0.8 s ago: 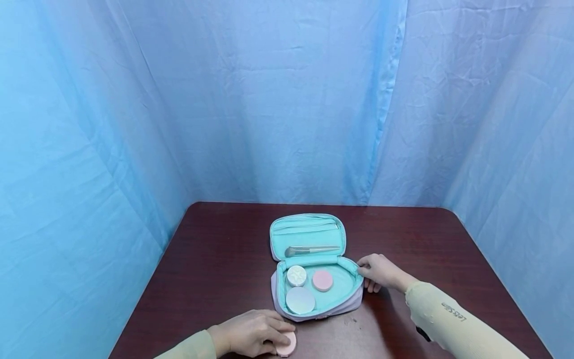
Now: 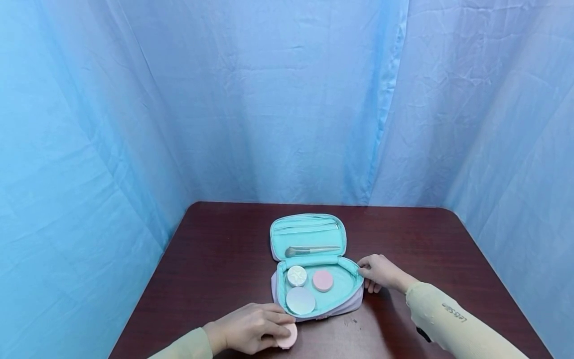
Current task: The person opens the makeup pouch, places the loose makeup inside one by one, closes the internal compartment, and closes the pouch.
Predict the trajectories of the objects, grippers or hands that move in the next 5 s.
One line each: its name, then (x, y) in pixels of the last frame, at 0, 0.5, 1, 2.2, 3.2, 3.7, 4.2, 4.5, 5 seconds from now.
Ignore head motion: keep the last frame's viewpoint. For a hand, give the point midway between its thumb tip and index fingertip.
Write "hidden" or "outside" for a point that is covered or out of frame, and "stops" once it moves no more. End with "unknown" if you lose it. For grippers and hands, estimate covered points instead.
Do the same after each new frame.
peach-pink round powder puff: (286, 335) (290, 319) (293, 313) (318, 290) (330, 297) (326, 294) (328, 299) stops
left hand: (287, 337) (290, 323) (293, 316) (318, 293) (332, 297) (329, 296) (331, 301) stops

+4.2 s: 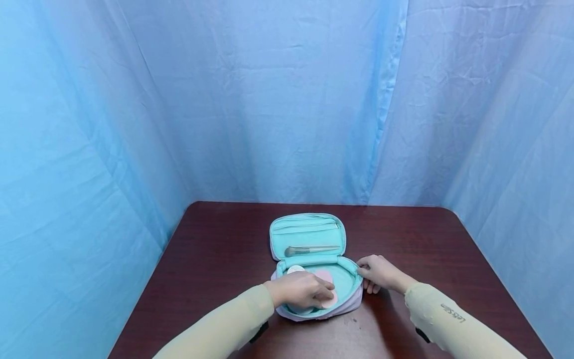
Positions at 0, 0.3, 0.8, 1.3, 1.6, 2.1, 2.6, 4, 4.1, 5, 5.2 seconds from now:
left hand: (330, 301) (329, 302) (328, 303) (327, 304) (327, 304) (323, 303) (317, 285) (277, 240) stops

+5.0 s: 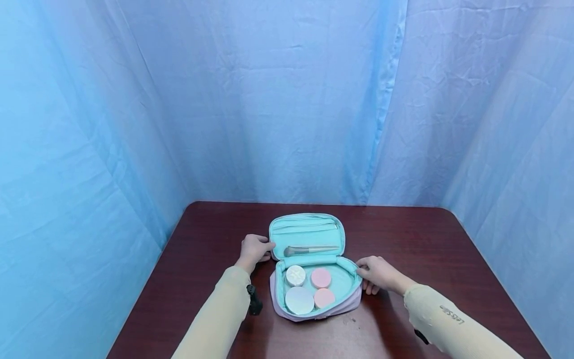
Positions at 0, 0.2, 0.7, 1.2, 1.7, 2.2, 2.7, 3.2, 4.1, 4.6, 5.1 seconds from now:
left hand: (273, 241) (273, 241) (272, 244) (273, 239) (274, 234) (276, 233) (276, 234) (276, 235) (294, 225) (327, 233) (340, 237)
right hand: (355, 270) (355, 270) (355, 271) (355, 268) (361, 243) (358, 227) (353, 229) (353, 231) (355, 236) stops

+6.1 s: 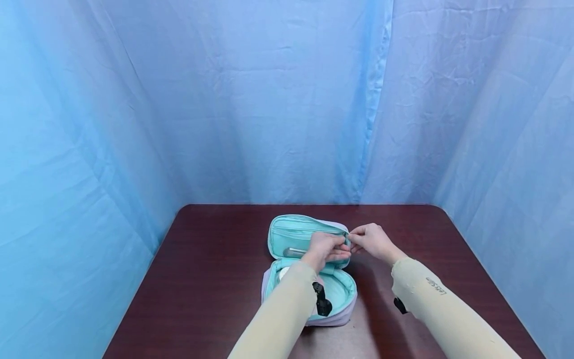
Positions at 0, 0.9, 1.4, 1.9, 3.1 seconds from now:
left hand: (347, 238) (348, 236) (349, 238) (344, 237) (321, 234)

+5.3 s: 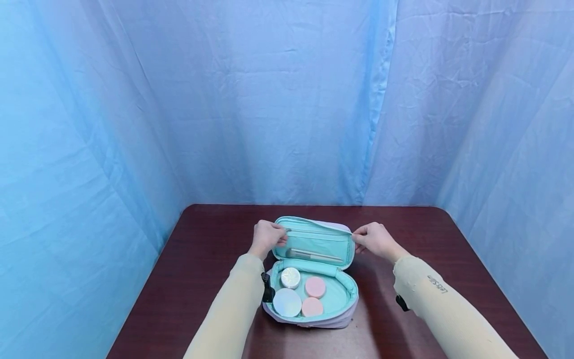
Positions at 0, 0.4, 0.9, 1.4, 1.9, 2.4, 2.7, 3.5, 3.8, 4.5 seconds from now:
lilac makeup pouch with mint lining: hidden (312, 275) (312, 274) (312, 274) (311, 274) (311, 274) (311, 274) (311, 277) (311, 280) (310, 287)

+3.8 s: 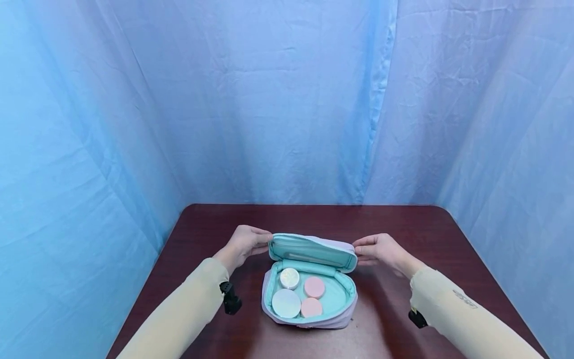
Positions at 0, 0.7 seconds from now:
left hand: (274, 236) (272, 255)
right hand: (355, 247) (355, 267)

